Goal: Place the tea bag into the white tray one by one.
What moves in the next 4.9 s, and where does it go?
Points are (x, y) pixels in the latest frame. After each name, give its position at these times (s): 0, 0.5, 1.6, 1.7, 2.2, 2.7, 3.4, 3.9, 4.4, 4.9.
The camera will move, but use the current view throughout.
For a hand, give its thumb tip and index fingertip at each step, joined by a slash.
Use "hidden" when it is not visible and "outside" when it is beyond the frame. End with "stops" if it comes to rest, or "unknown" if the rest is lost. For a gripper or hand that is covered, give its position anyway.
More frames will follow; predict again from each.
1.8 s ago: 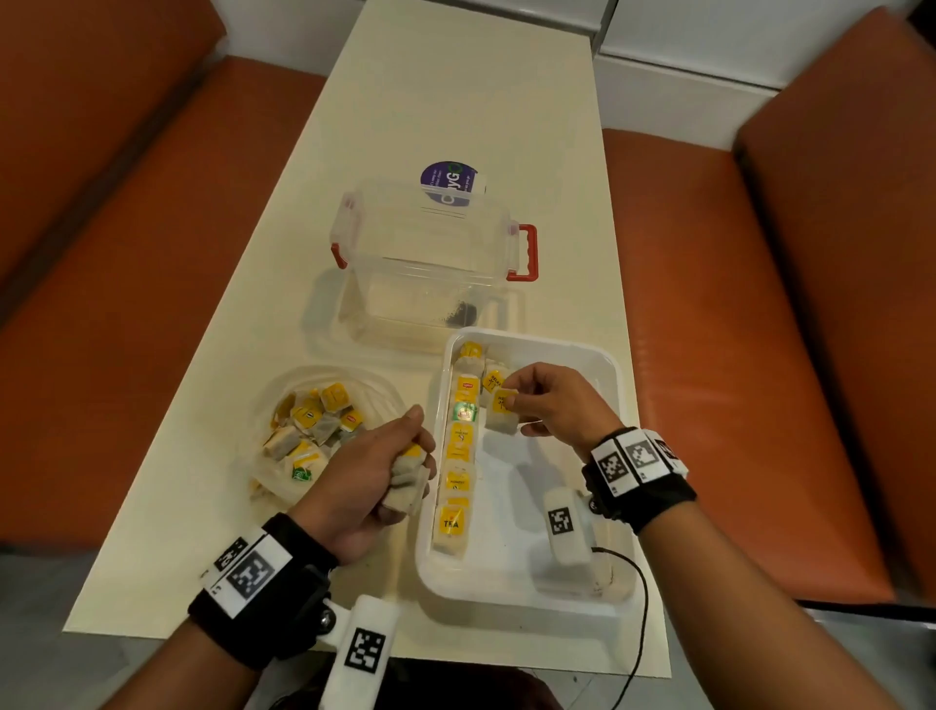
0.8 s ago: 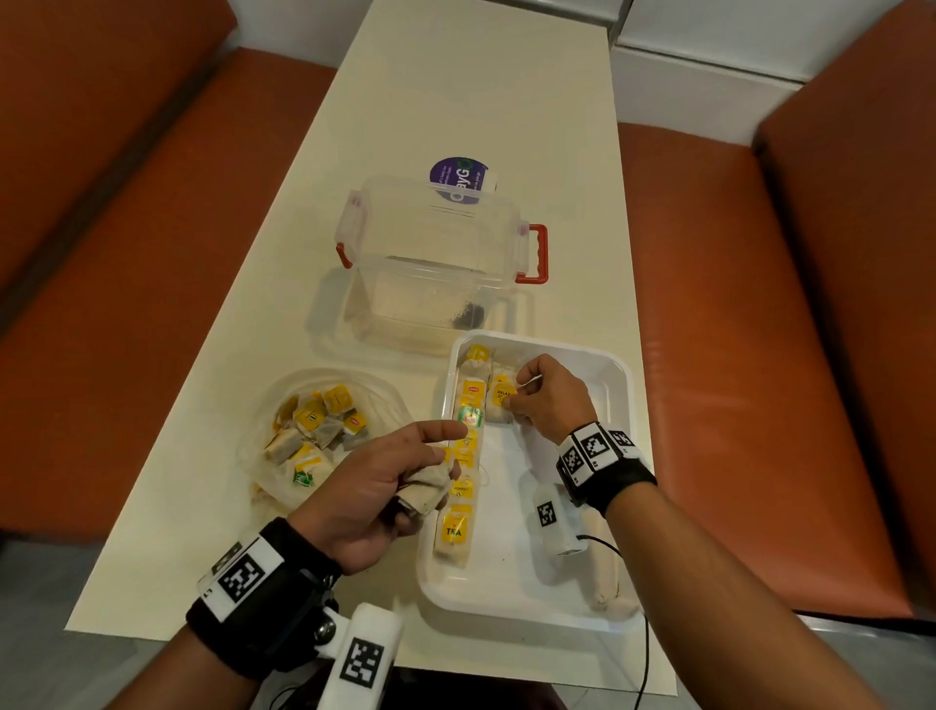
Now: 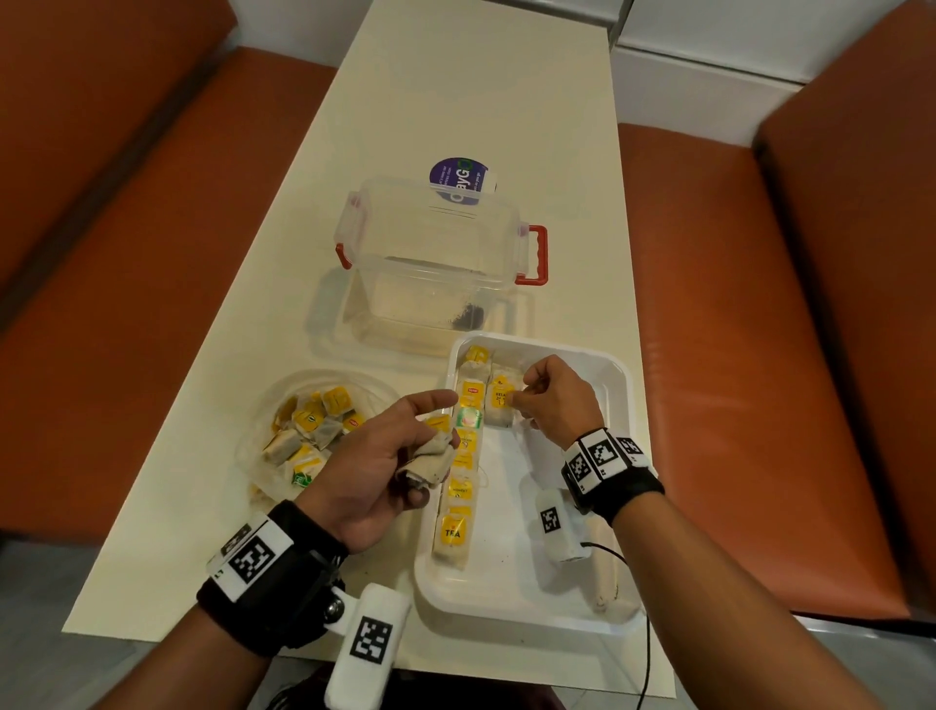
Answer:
tea bag with yellow tag: (436, 429) (470, 416) (500, 420) (500, 421) (510, 409) (499, 436) (498, 418) (498, 418) stops
tea bag with yellow tag: hidden hidden hidden hidden hidden hidden hidden hidden (457, 440) (484, 442)
bunch of tea bags: (427, 463) (457, 465) (458, 474) (458, 475) (450, 474) (425, 485) (430, 475) (442, 465) (453, 449) (469, 460)
left hand: (436, 432)/(462, 398) (472, 422)/(476, 367) (494, 422)/(497, 431) (493, 424)/(497, 431) (477, 424)/(482, 413) (452, 428)/(464, 429) (449, 427)/(465, 433) (447, 459)/(469, 425) (470, 449)/(474, 405) (508, 456)/(497, 410)
right hand: (507, 399)/(526, 387) (484, 391)/(487, 407) (506, 406)/(518, 400) (507, 411)/(516, 400) (517, 399)/(531, 396) (502, 430)/(512, 427) (503, 414)/(516, 408) (505, 413)/(520, 404) (511, 397)/(527, 402) (498, 428)/(494, 427)

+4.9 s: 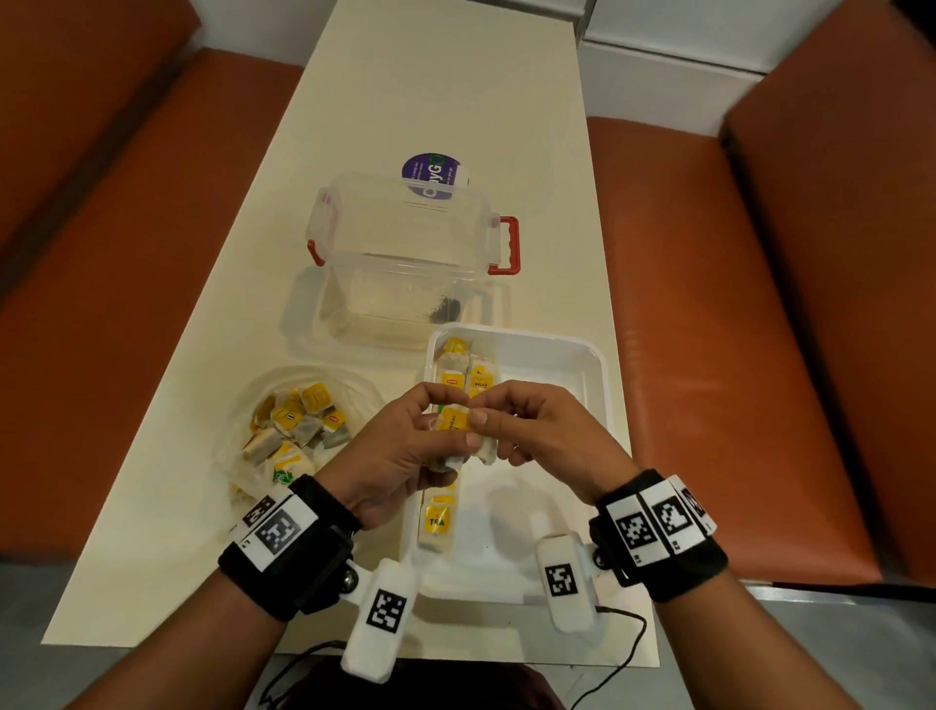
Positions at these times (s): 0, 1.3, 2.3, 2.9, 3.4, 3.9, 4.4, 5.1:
tea bag with yellow tag: (461, 427) (485, 411) (478, 425) (478, 421) (480, 420) hidden hidden (477, 410)
tea bag with yellow tag: hidden (426, 468) (418, 462) (424, 456) (424, 450) (435, 444) (462, 442) (482, 452)
left hand: (483, 440)/(473, 397) (463, 425)/(459, 409) (421, 464)/(439, 429) (430, 461)/(442, 423) (436, 453)/(442, 412) (449, 441)/(445, 395) (481, 465)/(480, 436) (427, 473)/(427, 457)
right hand: (474, 414)/(470, 413) (498, 404)/(500, 394) (487, 419)/(493, 412) (488, 417)/(494, 407) (490, 410)/(500, 400) (462, 400)/(469, 410) (476, 431)/(478, 431) (493, 440)/(497, 439)

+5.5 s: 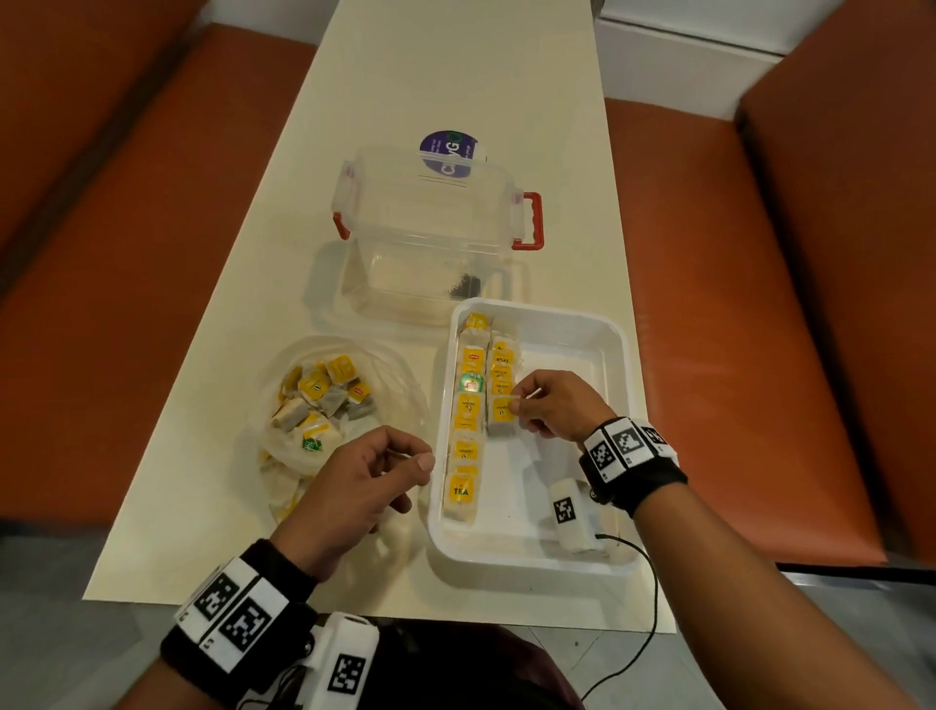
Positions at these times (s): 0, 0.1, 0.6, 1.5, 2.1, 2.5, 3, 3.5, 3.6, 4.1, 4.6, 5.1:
bunch of tea bags: hidden hidden hidden hidden hidden hidden hidden hidden hidden (331, 368) (344, 385) (311, 373)
left hand: (426, 456)/(427, 455) (423, 456)/(424, 455) (411, 436)/(405, 436) (328, 468)/(353, 466) (328, 382)/(336, 359) (360, 385)/(342, 359) (352, 389)/(338, 387) (369, 374)/(345, 358) (365, 372)/(350, 360) (332, 378)/(320, 367) (352, 400)/(354, 379) (333, 361)/(329, 362)
right hand: (508, 406)/(515, 406) (509, 403)/(515, 404) (506, 406)/(517, 400) (435, 415)/(433, 403) (401, 429)/(399, 389) stops

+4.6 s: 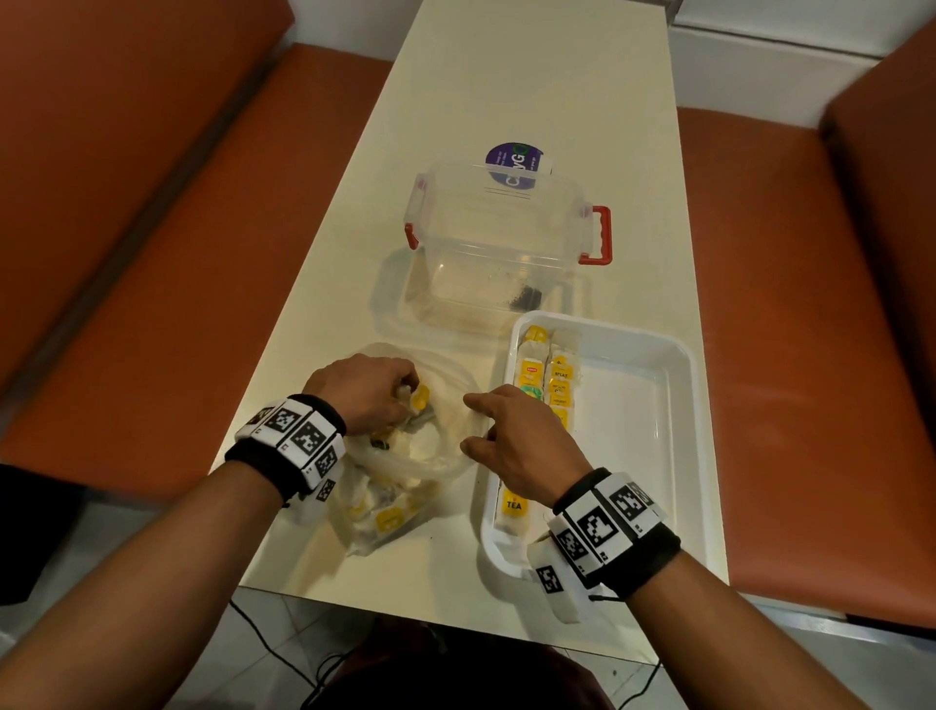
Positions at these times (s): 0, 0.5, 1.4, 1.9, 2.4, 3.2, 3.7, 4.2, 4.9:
tea bag with yellow tag: hidden hidden (445, 392) (481, 382) (530, 408) (582, 436) (559, 448) (558, 444) (559, 440)
bunch of tea bags: (405, 391) (377, 378) (428, 386) (446, 428) (463, 457) (477, 475) (456, 493) (459, 488) (475, 472)
left hand: (412, 405)/(414, 385) (398, 367)/(394, 368) (440, 380)/(442, 359) (463, 378)/(470, 363) (516, 411)/(512, 412) (520, 434)/(521, 428) (497, 445)/(497, 442) (496, 437)/(499, 438) (488, 454)/(506, 420)
right hand: (463, 438)/(465, 392) (459, 438)/(462, 392) (440, 403)/(466, 400) (493, 382)/(493, 379) (534, 379)/(522, 373) (578, 423)/(583, 424) (555, 440)/(558, 434) (560, 436)/(578, 424) (556, 431)/(576, 427)

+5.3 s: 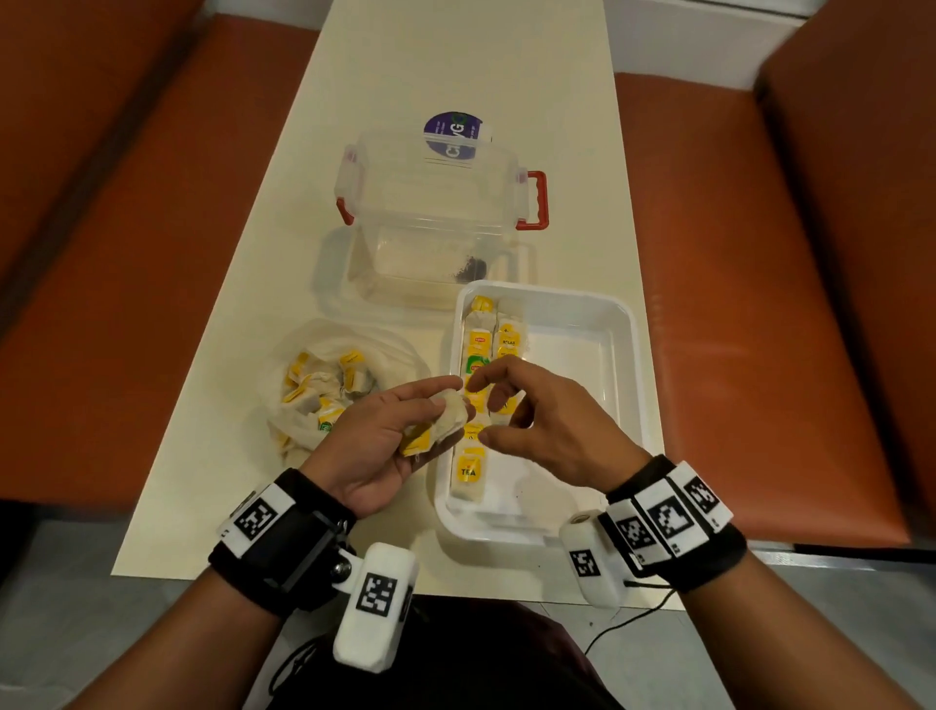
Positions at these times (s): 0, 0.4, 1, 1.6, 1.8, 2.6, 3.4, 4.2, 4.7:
plain grey tea bag: (450, 413) (479, 410) (506, 397) (527, 393) (528, 392) (508, 448) (505, 425) (506, 430) (505, 433)
plain grey tea bag: hidden hidden hidden (457, 393) (444, 392) (414, 377) (439, 409) (444, 418) (447, 421)
tea bag with yellow tag: (418, 442) (446, 443) (449, 454) (421, 446) (412, 448) (372, 442) (401, 464) (410, 473) (412, 472)
bunch of tea bags: (436, 425) (460, 429) hidden hidden hidden hidden hidden hidden hidden
left hand: (444, 402)/(462, 382) (472, 401)/(497, 392) (484, 398)/(498, 395) (451, 388)/(462, 390) (439, 386)/(450, 392) (401, 376)/(422, 378) (439, 415)/(452, 405) (443, 417)/(454, 416) (446, 429)/(457, 419)
right hand: (479, 434)/(473, 390) (486, 404)/(490, 398) (514, 387)/(521, 377) (536, 381)/(546, 380) (538, 385)/(546, 384) (516, 436)/(515, 432) (518, 412)/(521, 402) (516, 404)/(523, 399) (516, 444)/(514, 415)

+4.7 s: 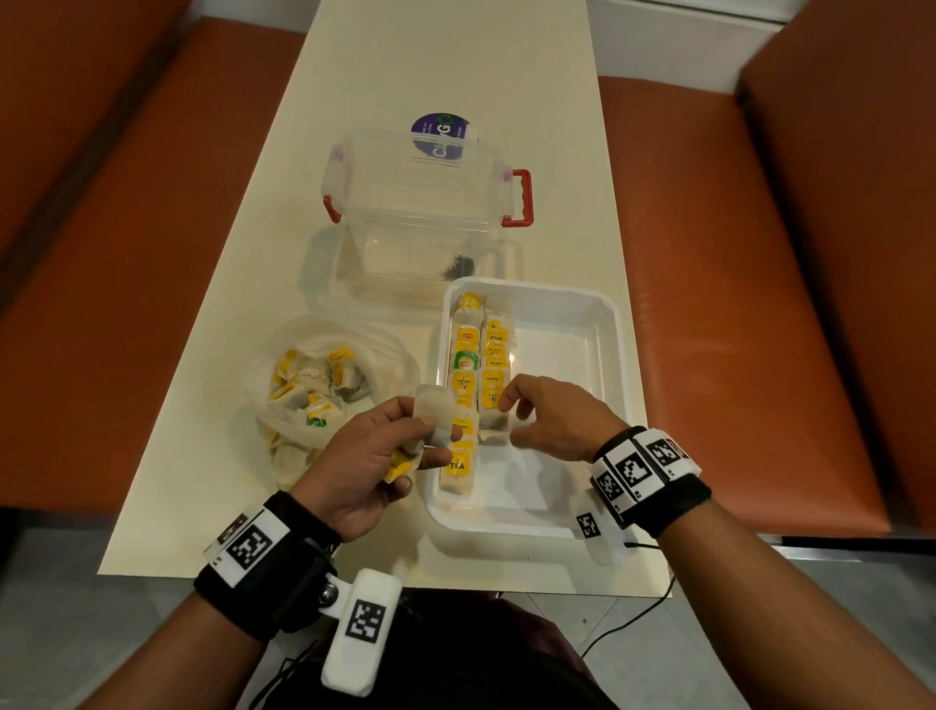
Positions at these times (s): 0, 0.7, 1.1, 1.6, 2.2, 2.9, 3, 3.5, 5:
plain grey tea bag: (434, 413) (433, 411) (446, 409) (483, 402) (502, 446) (493, 435) stops
tea bag with yellow tag: (401, 464) (402, 462) (415, 458) (447, 453) (422, 468) (421, 460) (421, 457) (430, 437) (505, 468)
left hand: (433, 421)/(444, 411) (433, 416)/(441, 411) (445, 414)/(450, 408) (490, 411)/(491, 401) (461, 419)/(459, 413) (429, 463)/(450, 415) (428, 457)/(449, 413) (435, 425)/(454, 403) (453, 444)/(449, 436)
right hand: (504, 436)/(502, 409) (489, 418)/(513, 406) (496, 391)/(523, 388) (495, 388)/(495, 383) (516, 441)/(513, 435) (508, 427)/(507, 420) (507, 424)/(507, 418) (500, 405)/(516, 406) (507, 467)/(492, 457)

